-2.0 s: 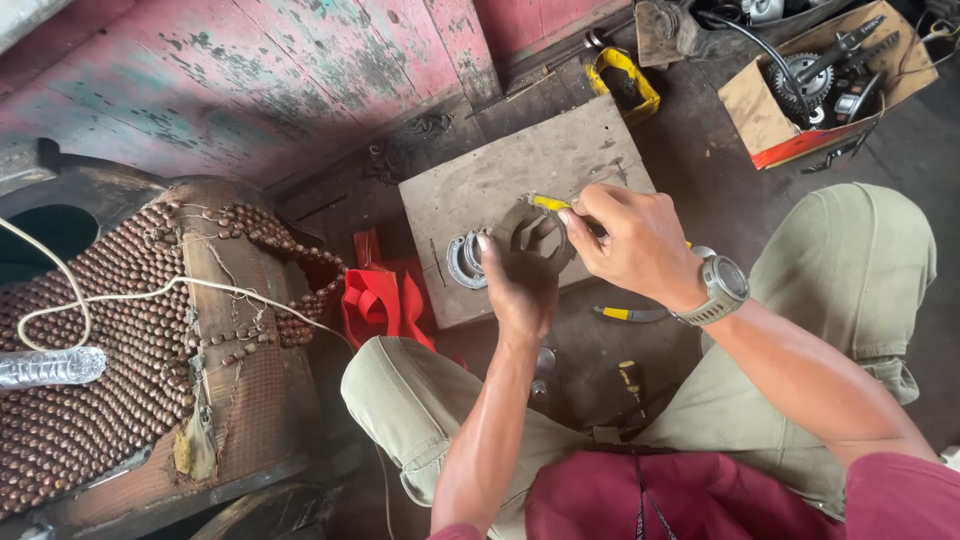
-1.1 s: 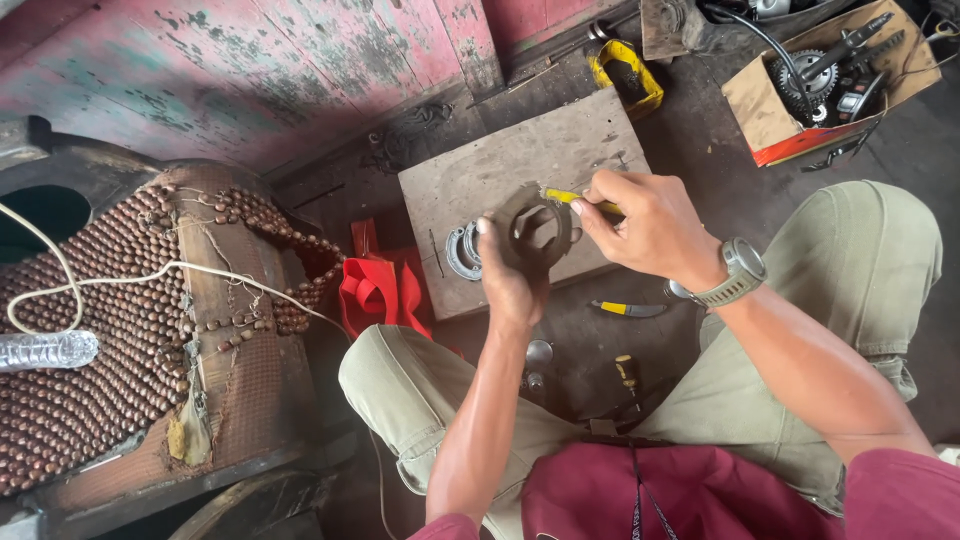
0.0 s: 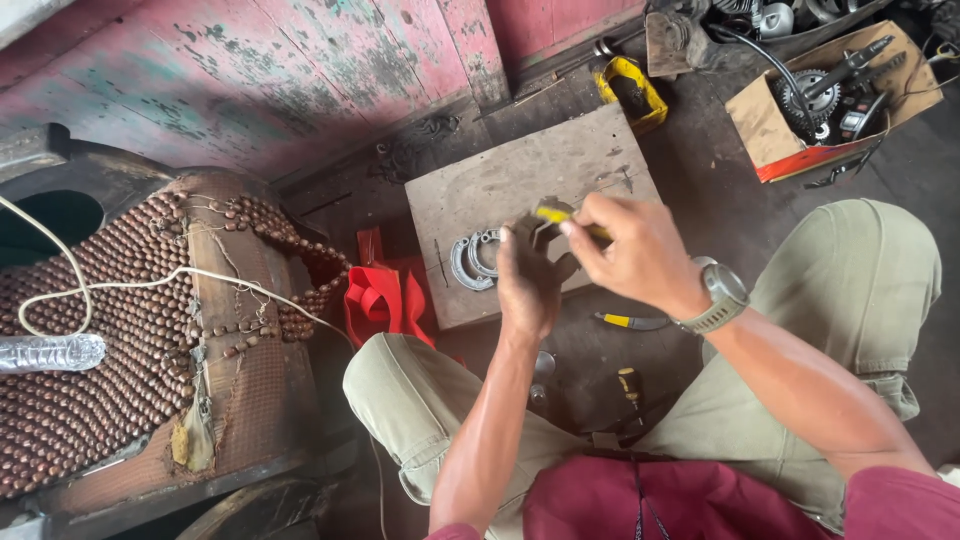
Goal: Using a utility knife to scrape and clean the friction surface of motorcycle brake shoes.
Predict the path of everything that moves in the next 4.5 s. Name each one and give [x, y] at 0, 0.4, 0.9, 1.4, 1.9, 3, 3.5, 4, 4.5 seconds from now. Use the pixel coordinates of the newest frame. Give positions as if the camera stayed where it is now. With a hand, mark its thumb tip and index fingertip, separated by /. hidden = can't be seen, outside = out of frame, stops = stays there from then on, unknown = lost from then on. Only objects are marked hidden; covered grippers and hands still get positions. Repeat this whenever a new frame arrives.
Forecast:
brown clutch friction ring: [546, 243] [536, 241] [546, 248] [553, 246] [561, 246] [557, 245] [559, 253] stops
yellow-handled wire brush: [600, 233] [594, 230] [598, 229] [654, 186] [683, 158] [625, 203] [661, 174] [634, 205] [648, 195]
left hand: [505, 232]/[545, 210] [481, 233]/[530, 205] [493, 236]/[541, 210] [484, 230]/[548, 211] [497, 235]/[557, 210] [491, 219]/[562, 214] [503, 214]/[574, 222] [510, 213]/[581, 229] [512, 215]/[581, 227]
right hand: [569, 227]/[582, 229] [564, 226]/[576, 227] [570, 222]/[583, 225] [627, 177]/[634, 176] [679, 150]/[684, 145] [610, 205]/[598, 199] [620, 191]/[620, 196] [606, 221]/[609, 233] [621, 212]/[625, 221]

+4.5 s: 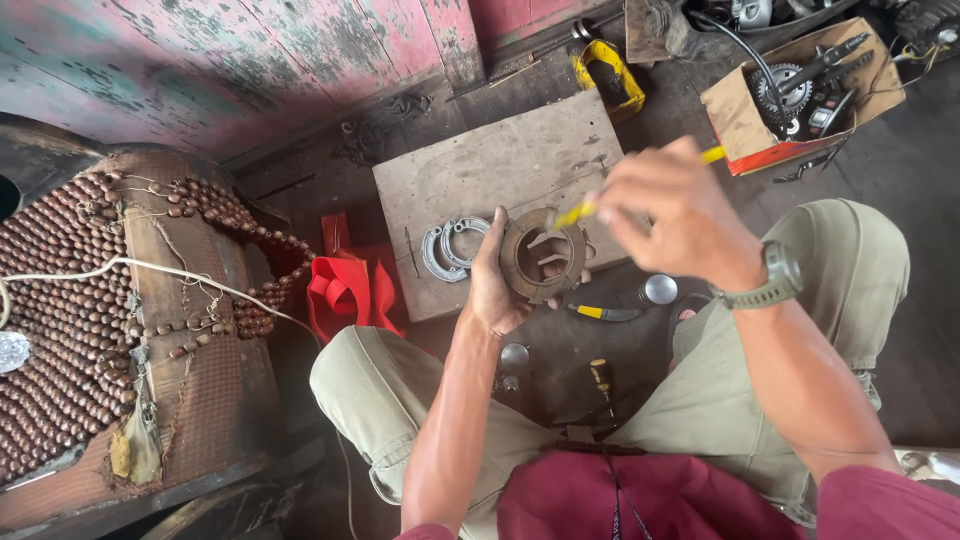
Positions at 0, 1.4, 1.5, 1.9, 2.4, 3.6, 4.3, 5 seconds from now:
brown clutch friction ring: [543, 253] [552, 256] [552, 258] [549, 257] [548, 259] [465, 222] [455, 225] [458, 229]
yellow-handled wire brush: [633, 189] [633, 173] [616, 199] [608, 197] [594, 217] [583, 260] [603, 241] [597, 233]
left hand: [491, 207]/[561, 220] [481, 208]/[572, 223] [475, 210]/[570, 224] [471, 207]/[563, 224] [466, 216]/[559, 230] [395, 233]/[452, 167] [390, 246]/[426, 173] [398, 254]/[427, 176]
right hand: [605, 207]/[609, 216] [584, 183]/[587, 194] [575, 223]/[585, 229] [568, 212]/[570, 220] [558, 229]/[561, 242] [554, 264]/[561, 271] [567, 247]/[575, 262] [565, 237]/[579, 251]

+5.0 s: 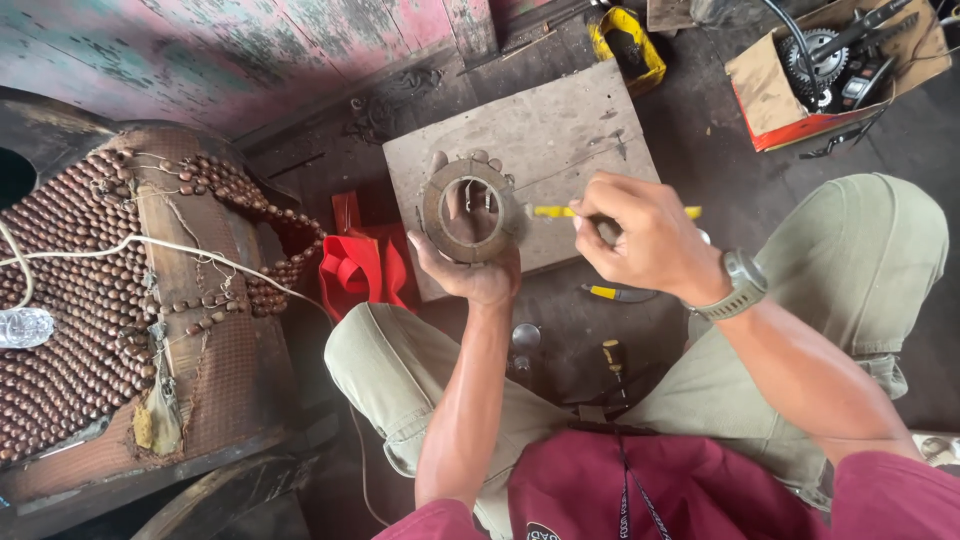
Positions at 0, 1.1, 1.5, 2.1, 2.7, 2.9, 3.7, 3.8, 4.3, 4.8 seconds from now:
brown clutch friction ring: [470, 210] [474, 214] [460, 214] [464, 215] [476, 218] [489, 219] [479, 222] stops
yellow-handled wire brush: [612, 212] [599, 221] [612, 213] [616, 212] [621, 184] [593, 191] [632, 162] [602, 182] [633, 164] [619, 175]
left hand: [410, 236]/[438, 156] [414, 241]/[454, 161] [406, 245]/[431, 159] [408, 247]/[433, 161] [418, 244]/[458, 164] [411, 237]/[476, 168] [413, 245]/[462, 167] [406, 233]/[477, 167] [408, 241]/[458, 165] [412, 238]/[466, 169]
right hand: [579, 216]/[594, 231] [565, 235]/[587, 250] [576, 224]/[592, 239] [582, 225]/[591, 240] [582, 205]/[587, 219] [565, 211]/[572, 223] [597, 180]/[608, 191] [568, 204]/[577, 220] [595, 181]/[606, 192] [587, 188]/[595, 199]

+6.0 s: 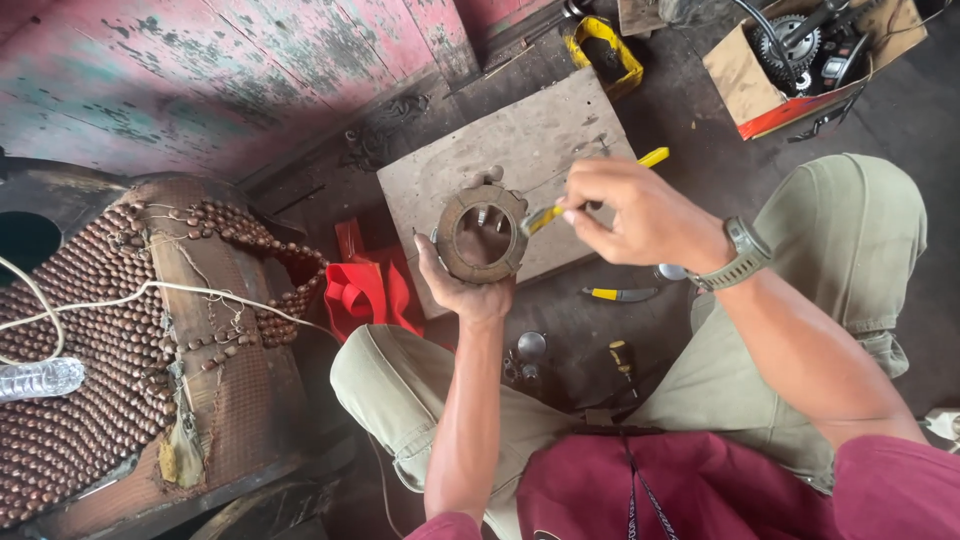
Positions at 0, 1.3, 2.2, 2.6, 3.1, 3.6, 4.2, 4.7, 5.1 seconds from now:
brown clutch friction ring: [482, 234] [501, 237] [519, 225] [519, 207] [530, 216] [531, 215] [497, 214] [481, 190] [494, 214]
yellow-handled wire brush: [595, 191] [605, 180] [593, 194] [624, 159] [694, 125] [674, 142] [609, 231] [459, 231] [459, 231]
yellow utility knife: [619, 294] [619, 294] [619, 294] [619, 294] [619, 294] [619, 294] [619, 294] [617, 313] [615, 323]
left hand: [410, 241]/[459, 182] [431, 223]/[492, 184] [431, 232]/[494, 195] [513, 212]/[508, 187] [511, 207]/[526, 194] [514, 202]/[537, 198] [469, 205]/[485, 193] [446, 187]/[469, 172] [464, 203]/[483, 191]
right hand: [574, 208]/[579, 218] [579, 195]/[586, 208] [555, 195]/[561, 201] [576, 168]/[582, 163] [615, 144]/[618, 149] [587, 157]/[595, 166] [595, 216]/[585, 207] [585, 278]/[595, 266] [624, 321]/[622, 317]

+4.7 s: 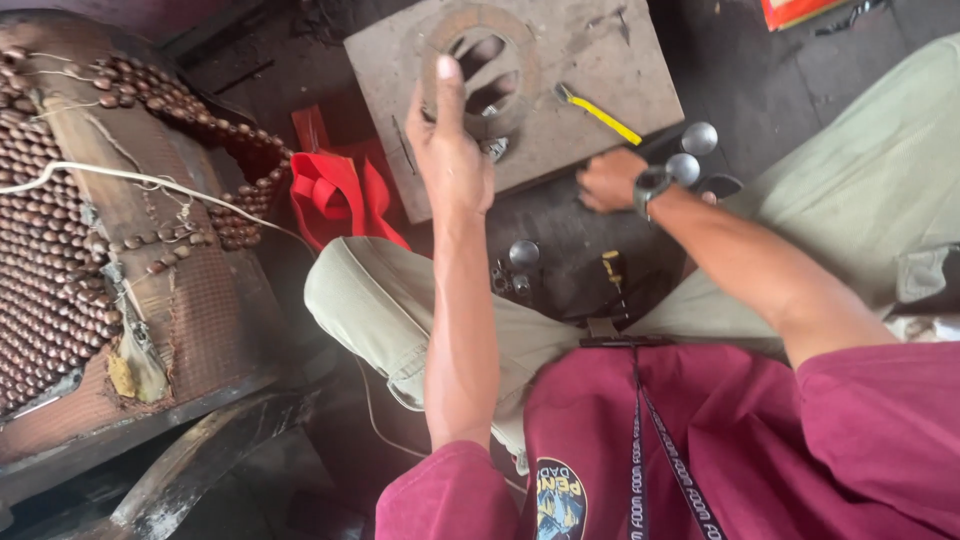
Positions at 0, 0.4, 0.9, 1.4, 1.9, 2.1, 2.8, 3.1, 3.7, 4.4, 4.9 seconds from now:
brown clutch friction ring: [480, 71] [493, 108] [498, 140] [499, 137] [513, 113] [523, 109] [526, 104] [521, 97] [519, 95] [524, 105] [519, 112]
yellow utility knife: [622, 227] [614, 242] [597, 241] [539, 64] outside outside outside outside [416, 10] [394, 7] [436, 38]
left hand: [439, 66]/[464, 51] [459, 94]/[479, 81] [459, 131]/[477, 119] [457, 136]/[467, 127] [483, 122]/[474, 101] [494, 122]/[481, 85] [507, 92]/[509, 73] [500, 86]/[532, 79] [489, 83]/[527, 84] [483, 98]/[525, 103] [483, 91]/[521, 126]
right hand: [585, 195]/[596, 182] [622, 242]/[620, 238] [601, 257]/[615, 250] [652, 110]/[609, 65] outside outside [557, 126]/[564, 71] [562, 122]/[561, 72] [539, 122]/[539, 78] [529, 118]/[537, 87] [534, 124]/[549, 102]

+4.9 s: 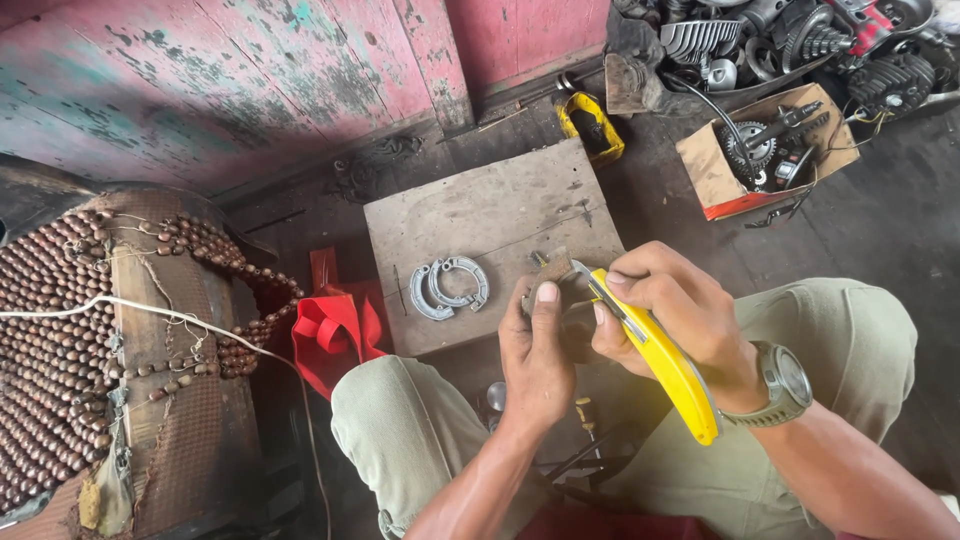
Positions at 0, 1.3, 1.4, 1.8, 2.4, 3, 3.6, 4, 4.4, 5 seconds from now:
yellow utility knife: [655, 347] [664, 352] [666, 352] [655, 344] [648, 336] [653, 345] [641, 344] [633, 351] [622, 355] [631, 347]
left hand: [548, 280]/[573, 309] [544, 283]/[573, 314] [547, 283]/[572, 316] [554, 280]/[579, 312] [558, 287]/[584, 314] [549, 274]/[574, 306] [541, 279]/[581, 279] [545, 281]/[581, 283] [545, 282]/[578, 297] [548, 294]/[582, 307]
right hand: [589, 312]/[607, 300] [597, 319]/[615, 306] [597, 320]/[615, 305] [593, 307]/[611, 293] [589, 301]/[613, 289] [590, 310]/[609, 296] [587, 314]/[603, 282] [584, 316]/[597, 294] [577, 308]/[586, 298] [579, 311]/[596, 299]

